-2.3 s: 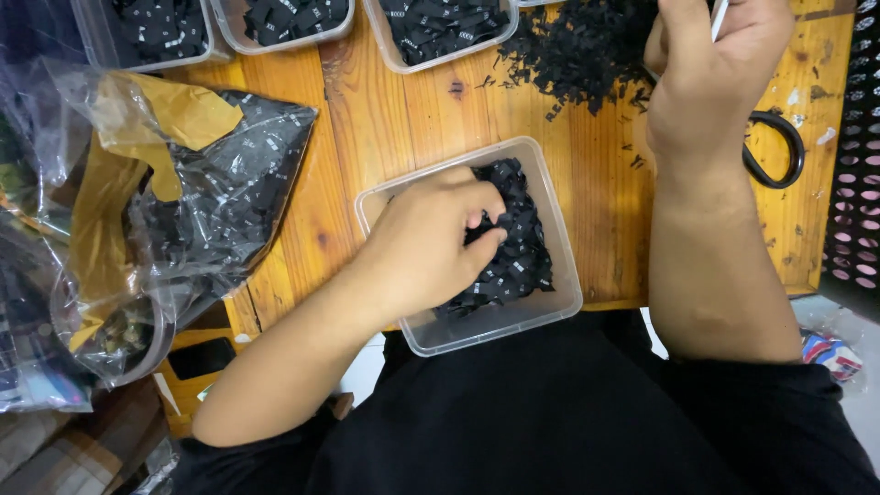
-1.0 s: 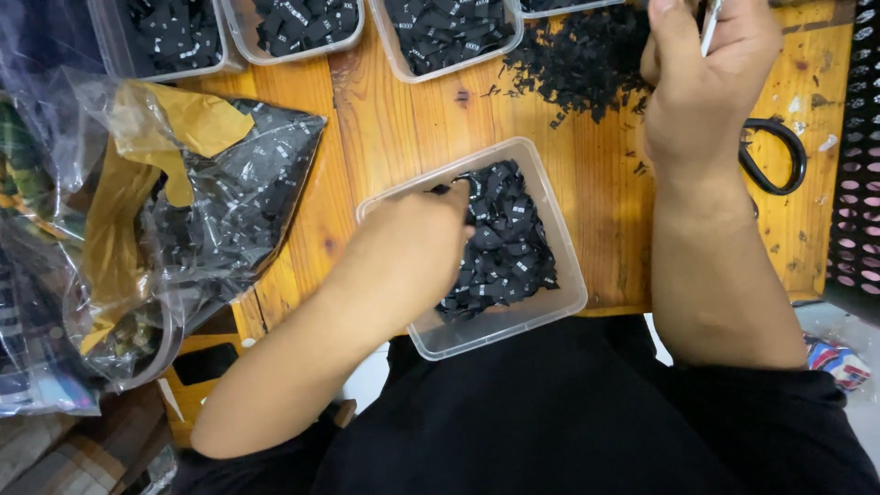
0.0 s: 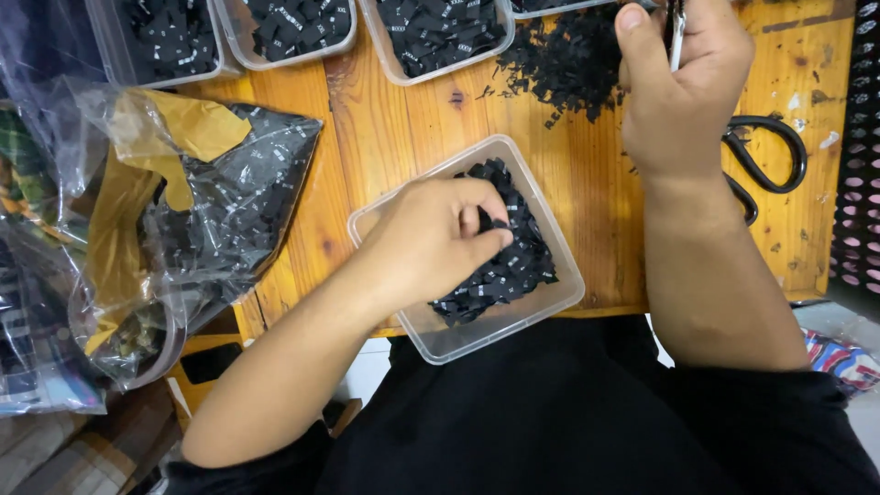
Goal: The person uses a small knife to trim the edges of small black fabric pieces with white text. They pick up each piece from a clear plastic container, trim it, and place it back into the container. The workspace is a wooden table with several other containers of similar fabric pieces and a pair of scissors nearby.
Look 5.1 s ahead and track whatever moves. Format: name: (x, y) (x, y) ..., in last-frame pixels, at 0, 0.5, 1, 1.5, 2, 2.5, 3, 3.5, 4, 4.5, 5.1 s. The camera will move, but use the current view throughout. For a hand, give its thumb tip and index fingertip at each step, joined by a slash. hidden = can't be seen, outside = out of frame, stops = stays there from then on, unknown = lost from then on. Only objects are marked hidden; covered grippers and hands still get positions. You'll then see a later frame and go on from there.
small metal thread snips: (677, 30) (675, 31) (607, 99) (528, 194) outside (635, 36) (637, 43) (632, 53) (631, 52) (550, 182) (527, 205)
small black fabric label: (495, 226) (487, 225) (480, 217) (481, 211) (460, 199) (462, 204) hidden hidden hidden hidden hidden
small black fabric label: hidden hidden hidden hidden hidden hidden hidden hidden (438, 222) (472, 209) (480, 202)
left hand: (507, 234)/(506, 233) (496, 246)/(500, 220) (482, 234)/(494, 199) (487, 229)/(488, 173) (469, 216)/(477, 181) (468, 224)/(476, 184) (445, 226)/(471, 188) (429, 226)/(452, 184) (458, 216)/(459, 214) (462, 213)/(472, 217) (470, 209)/(477, 212)
right hand: (633, 8)/(639, 39) (631, 9)/(623, 17) (550, 106)/(544, 102) (503, 206)/(493, 195) outside/(747, 16) (601, 28)/outside (603, 27)/outside (594, 32)/(595, 10) (596, 37)/(595, 2) (502, 228)/(503, 181) (502, 215)/(497, 208)

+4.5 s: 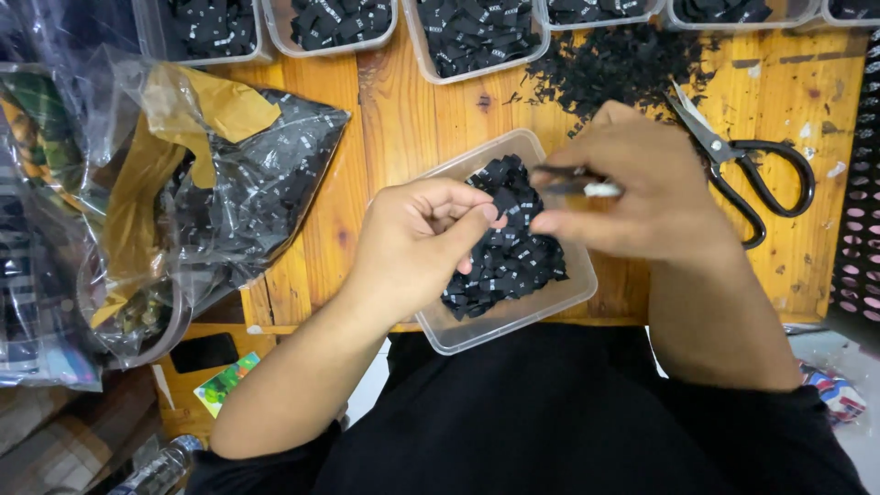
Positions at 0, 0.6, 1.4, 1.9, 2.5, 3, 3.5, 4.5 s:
small metal thread snips: (580, 186) (553, 207) (574, 165) (572, 171) (536, 192) (540, 197) stops
small black fabric label: (500, 206) (510, 200) (501, 189) (495, 181) (490, 188) (492, 192) stops
left hand: (491, 210)/(500, 215) (499, 206)/(505, 209) (504, 237)/(505, 197) (497, 201)/(492, 173) (487, 198)/(488, 178) (487, 201)/(489, 184) stops
right hand: (530, 227)/(532, 182) (528, 215)/(523, 208) (536, 177)/(541, 183) (550, 197)/(524, 160) (542, 205)/(526, 199) (539, 214)/(522, 202) stops

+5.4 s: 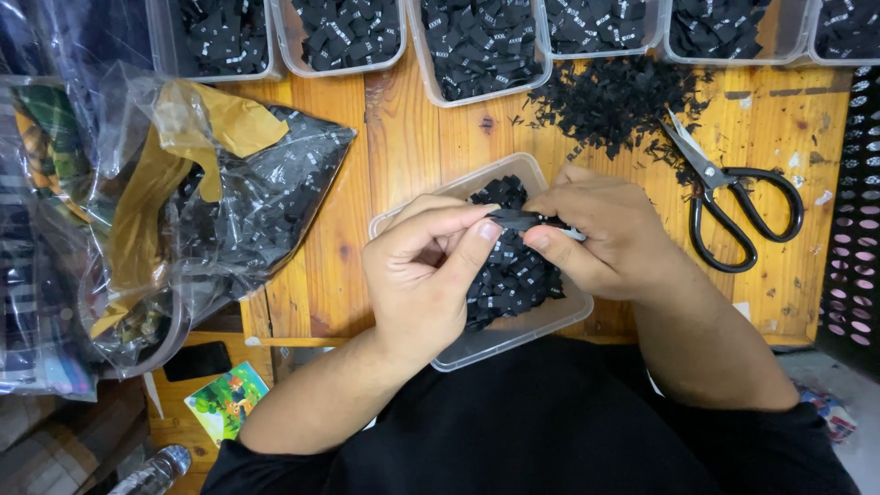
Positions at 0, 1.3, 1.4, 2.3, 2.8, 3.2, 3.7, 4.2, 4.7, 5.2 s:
small metal thread snips: (539, 223) (540, 227) (541, 226) (567, 190) (557, 209) (553, 219) (557, 207) (551, 217) (545, 198) (531, 218)
left hand: (492, 226)/(492, 211) (499, 232)/(496, 218) (495, 230)/(495, 215) (486, 223)/(479, 197) (497, 221)/(491, 180) (508, 227)/(511, 198) (498, 231)/(490, 222) (510, 242)/(509, 200) (489, 225)/(493, 220) (472, 216)/(473, 208)
right hand: (529, 236)/(518, 227) (528, 240)/(523, 236) (529, 237)/(523, 231) (555, 206)/(538, 198) (516, 225)/(521, 217) (520, 231)/(530, 236) (524, 232)/(523, 220) (521, 235)/(526, 230) (564, 213)/(527, 199) (527, 231)/(506, 220)

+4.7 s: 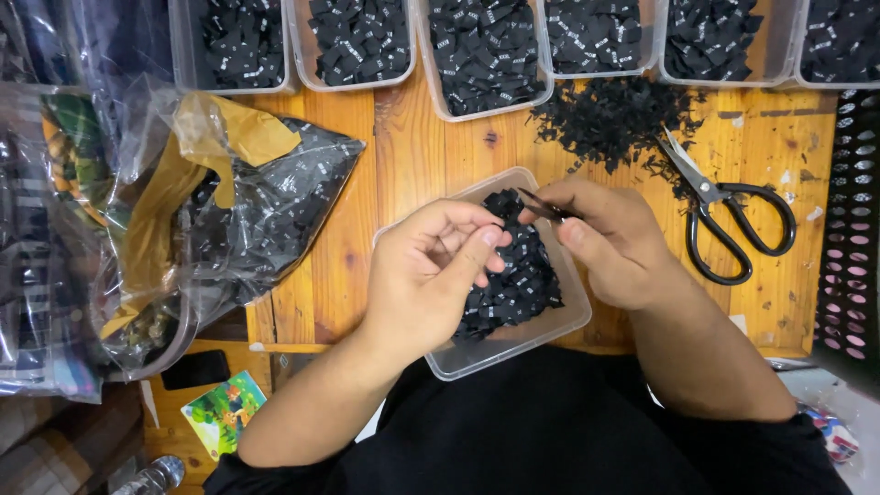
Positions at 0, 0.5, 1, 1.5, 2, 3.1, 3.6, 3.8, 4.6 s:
small metal thread snips: (549, 209) (535, 228) (535, 229) (536, 228) (567, 164) (577, 137) (576, 130) (579, 131) (571, 147)
small black fabric label: (500, 230) (488, 220) (492, 223) (494, 222) (483, 222) hidden hidden hidden hidden
left hand: (495, 234)/(498, 229) (478, 224)/(479, 218) (484, 230)/(485, 221) (487, 230)/(488, 220) (471, 223)/(478, 186) (314, 114)/(306, 83) (319, 109)/(303, 82) (406, 196)/(418, 193) (431, 239)/(438, 216)
right hand: (566, 224)/(530, 211) (530, 241)/(511, 230) (526, 242)/(509, 231) (525, 239)/(509, 232) (580, 177)/(547, 179) (589, 141)/(582, 183) (587, 136)/(586, 186) (587, 140)/(579, 176) (582, 154)/(552, 153)

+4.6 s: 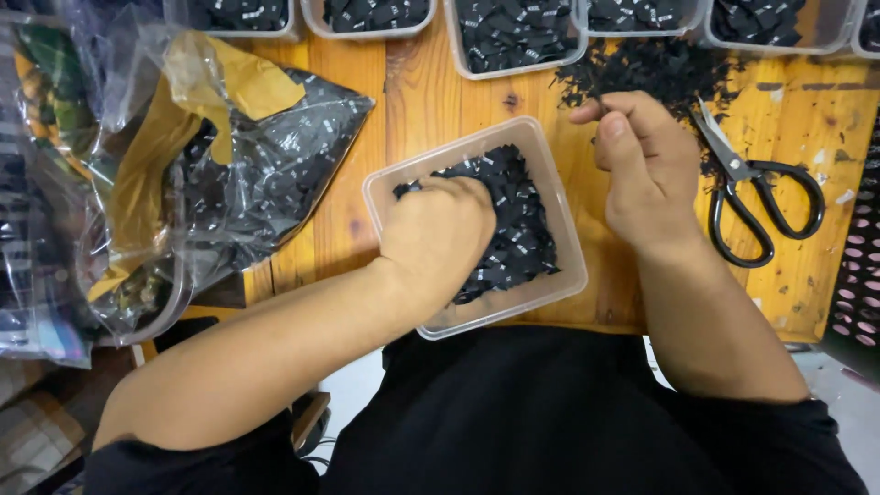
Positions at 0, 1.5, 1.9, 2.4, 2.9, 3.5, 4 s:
small metal thread snips: (602, 109) (592, 144) (587, 188) (559, 293) (535, 323) (528, 322) (569, 200)
small black fabric label: hidden hidden (504, 223) (516, 234) (516, 242) (508, 230) (492, 225)
left hand: (440, 207)/(448, 182) (500, 224)/(500, 189) (501, 228)/(491, 181) (511, 224)/(508, 233) (507, 239)/(509, 222) (502, 245)/(508, 231) (486, 219)/(498, 210)
right hand: (615, 117)/(579, 116) (587, 162)/(560, 138) (545, 224)/(540, 181) (530, 244)/(528, 236) (533, 253)/(521, 246) (521, 260)/(509, 247) (573, 225)/(538, 189)

